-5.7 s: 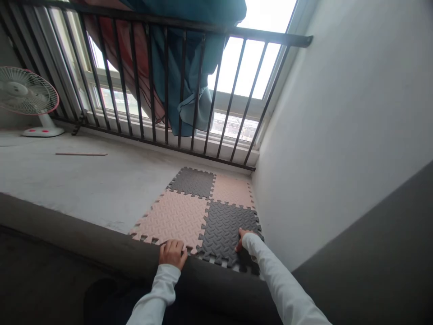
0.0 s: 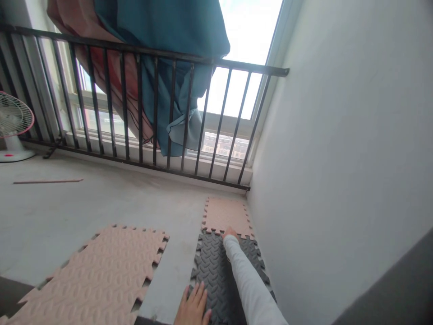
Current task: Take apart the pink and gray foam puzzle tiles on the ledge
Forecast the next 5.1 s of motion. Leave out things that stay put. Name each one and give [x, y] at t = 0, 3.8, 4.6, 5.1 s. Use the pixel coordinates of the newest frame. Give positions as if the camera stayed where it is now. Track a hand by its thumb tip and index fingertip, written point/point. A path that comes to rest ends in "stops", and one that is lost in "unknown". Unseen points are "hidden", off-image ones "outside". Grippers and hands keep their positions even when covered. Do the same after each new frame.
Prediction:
pink foam puzzle tile: [227, 217] [89, 290] [90, 288] [82, 294]
gray foam puzzle tile: [223, 278] [223, 278] [230, 280] [231, 261]
left hand: [203, 312]/[207, 291] outside/[97, 324] outside/[97, 324] outside
right hand: [223, 235]/[226, 232] outside outside/[250, 317] [244, 285]/[247, 282]

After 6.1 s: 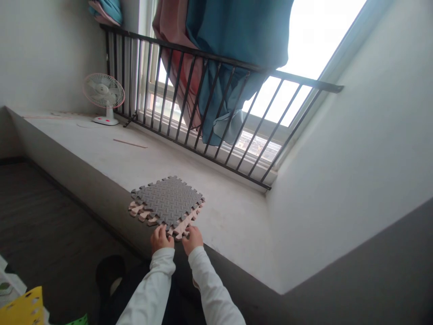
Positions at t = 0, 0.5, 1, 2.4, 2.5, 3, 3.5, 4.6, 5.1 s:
pink foam puzzle tile: [166, 217] hidden hidden [169, 206] [169, 205] [169, 205] [169, 205] hidden [227, 230]
gray foam puzzle tile: [168, 200] [170, 202] [172, 204] [253, 245] [253, 244] [255, 244] [255, 245] [284, 248] [284, 248]
left hand: [167, 234]/[166, 225] [169, 238]/[174, 228] [171, 236]/[177, 232] [174, 234]/[177, 231] [173, 234]/[176, 231] [174, 235]/[176, 231] [177, 237]/[175, 233] [200, 254]/[202, 250] [180, 238]/[177, 240]
right hand: [185, 238]/[184, 231] [181, 240]/[181, 229] [186, 238]/[184, 232] [239, 279]/[239, 260] stops

